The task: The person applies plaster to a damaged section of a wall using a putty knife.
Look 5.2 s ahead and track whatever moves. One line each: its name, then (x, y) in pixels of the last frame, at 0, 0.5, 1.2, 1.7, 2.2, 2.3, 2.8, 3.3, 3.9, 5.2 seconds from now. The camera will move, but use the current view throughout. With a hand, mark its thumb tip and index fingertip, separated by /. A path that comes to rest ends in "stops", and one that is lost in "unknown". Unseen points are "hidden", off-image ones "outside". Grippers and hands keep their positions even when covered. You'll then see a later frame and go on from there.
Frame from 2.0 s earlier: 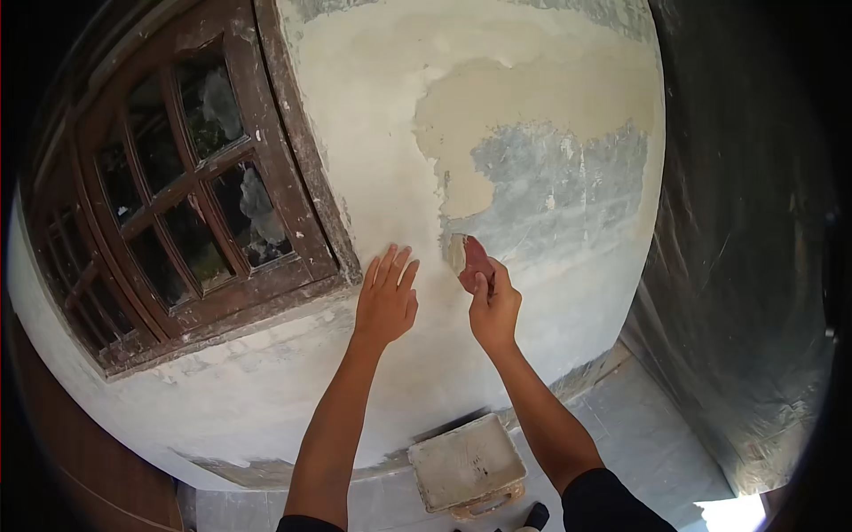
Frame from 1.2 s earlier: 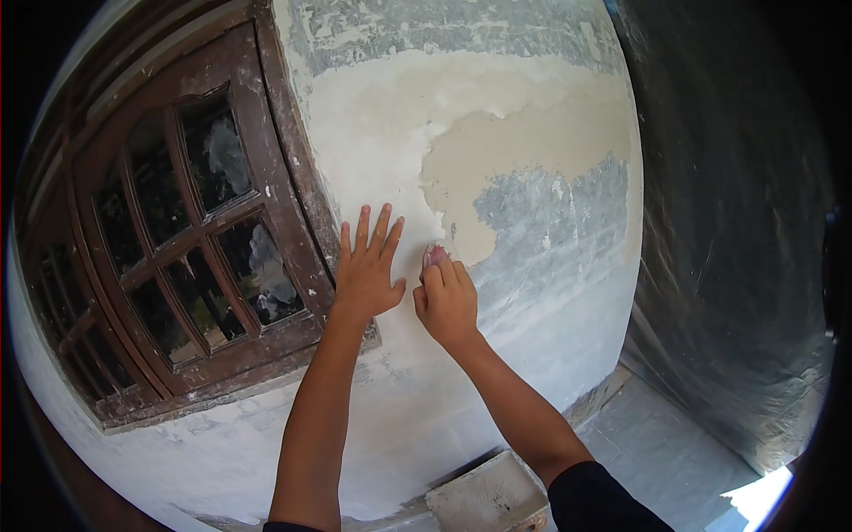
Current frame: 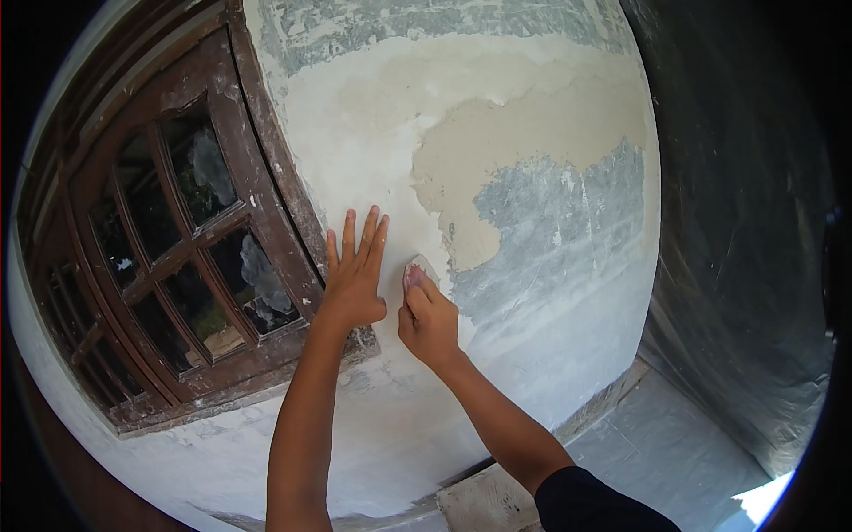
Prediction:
red plastic putty knife: (418, 274) (496, 251) (470, 240) (464, 236) (466, 206) (456, 225) (465, 205) (473, 194) (456, 201) (478, 230)
left hand: (367, 295)/(383, 217) (408, 281)/(387, 201) unknown
right hand: (411, 301)/(414, 305) (512, 253)/(529, 246) (489, 241)/(495, 225) (491, 233)/(493, 216) (491, 208)/(487, 192) (479, 220)/(471, 208) (487, 208)/(485, 193) (494, 197)/(495, 181) (477, 195)/(471, 186) (497, 227)/(506, 213)

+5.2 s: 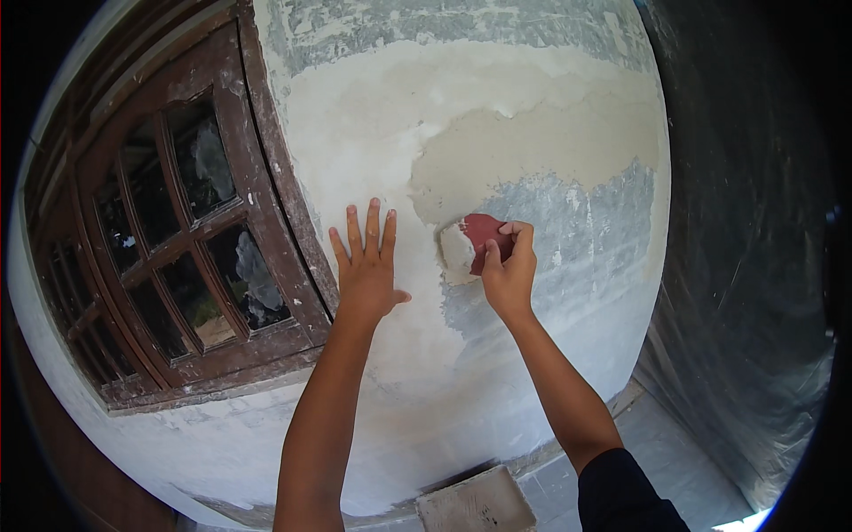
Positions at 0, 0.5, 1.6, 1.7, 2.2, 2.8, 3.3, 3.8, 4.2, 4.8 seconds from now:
red plastic putty knife: (475, 242) (492, 267) (478, 255) (464, 257) (473, 230) (476, 223) (480, 228) (456, 255) (465, 233) (456, 224)
right hand: (496, 241)/(506, 228) (507, 266)/(517, 255) (497, 255)/(495, 232) (488, 253)/(473, 232) (489, 237)/(481, 211) (492, 229)/(486, 203) (493, 234)/(489, 212) (480, 246)/(469, 224) (483, 238)/(472, 218) (479, 220)/(470, 198)

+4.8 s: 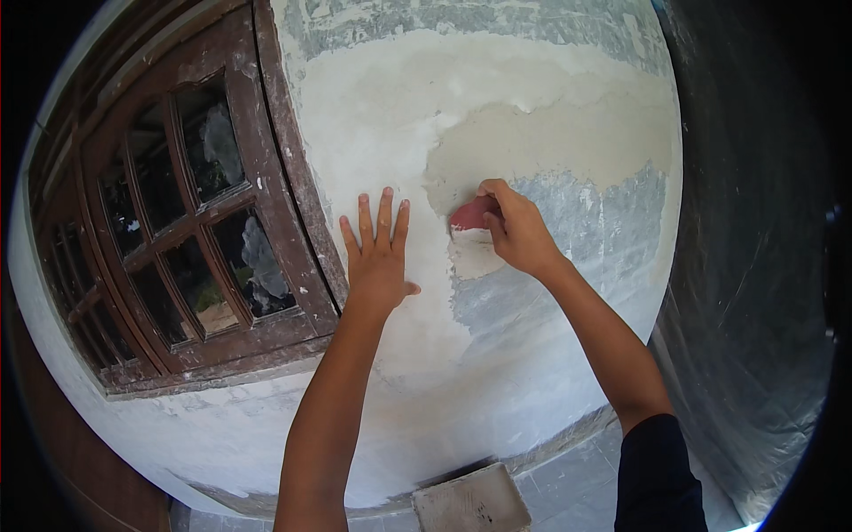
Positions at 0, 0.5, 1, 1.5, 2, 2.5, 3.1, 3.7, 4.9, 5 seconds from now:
red plastic putty knife: (470, 218) (469, 205) (491, 190) (494, 172) (481, 174) (474, 213) (468, 244) (501, 259) (504, 263) (537, 260)
right hand: (493, 215)/(486, 192) (493, 197)/(491, 171) (504, 193)/(504, 166) (502, 179)/(503, 153) (498, 172)/(502, 148) (502, 206)/(516, 183) (497, 243)/(504, 233) (523, 261)/(531, 257) (523, 268)/(532, 265) (541, 267)/(550, 266)

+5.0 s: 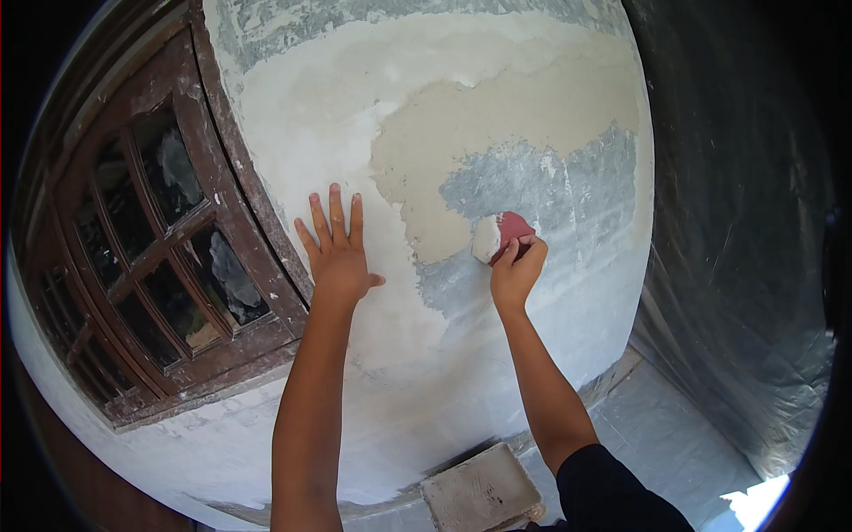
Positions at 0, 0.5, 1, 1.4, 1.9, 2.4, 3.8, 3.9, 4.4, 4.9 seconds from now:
red plastic putty knife: (503, 238) (516, 288) (505, 375) (498, 445) (508, 480) (503, 486) (503, 500) (503, 505) (502, 483) (505, 393)
left hand: (380, 287)/(351, 199) (378, 288)/(350, 203) (431, 378)/(433, 340) (457, 471)/(458, 447) (466, 520)/(464, 501) (472, 531)/(470, 513) outside/(468, 529) outside/(466, 529) (462, 517)/(459, 498) (447, 428)/(451, 401)
right hand: (508, 244)/(517, 242) (523, 293)/(530, 293) (520, 378)/(526, 372) (510, 441)/(515, 433) (514, 481)/(515, 474) (509, 487)/(507, 479) (510, 498)/(510, 491) (510, 502)/(511, 495) (508, 482)/(508, 475) (512, 399)/(514, 386)

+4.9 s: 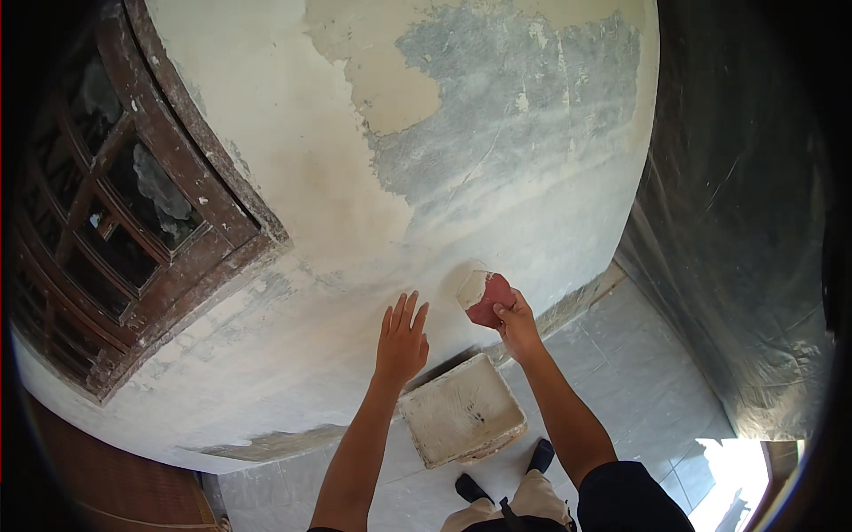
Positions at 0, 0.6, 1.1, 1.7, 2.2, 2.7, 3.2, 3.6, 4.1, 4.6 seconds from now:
red plastic putty knife: (486, 297) (456, 196) (401, 176) (410, 180) (431, 197) (415, 169) (356, 92) (366, 120) (381, 108) (378, 98)
left hand: (422, 337)/(425, 306) (356, 215)/(356, 166) (328, 153)/(316, 118) (331, 155)/(316, 124) (329, 127)/(320, 90) (320, 105)/(303, 75) stops
right hand: (494, 304)/(496, 288) (469, 215)/(459, 186) (430, 210)/(401, 180) (411, 208)/(396, 187) (438, 229)/(420, 205) (461, 177)/(424, 160) (401, 93)/(361, 79) (411, 111)/(373, 100) (424, 101)/(391, 83) (418, 96)/(386, 77)

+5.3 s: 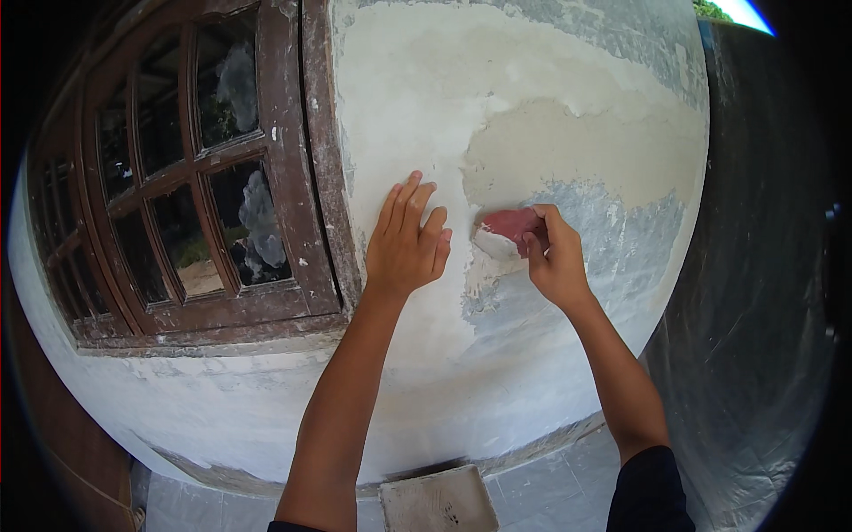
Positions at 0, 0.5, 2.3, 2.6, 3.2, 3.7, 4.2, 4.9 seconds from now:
red plastic putty knife: (505, 230) (493, 269) (487, 281) (499, 273) (534, 288) (498, 291) (513, 294) (531, 278)
right hand: (524, 246)/(519, 221) (512, 274)/(519, 254) (506, 290)/(517, 269) (519, 282)/(531, 262) (535, 299)/(548, 285) (525, 302)/(536, 285) (530, 300)/(544, 284) (539, 288)/(556, 273)

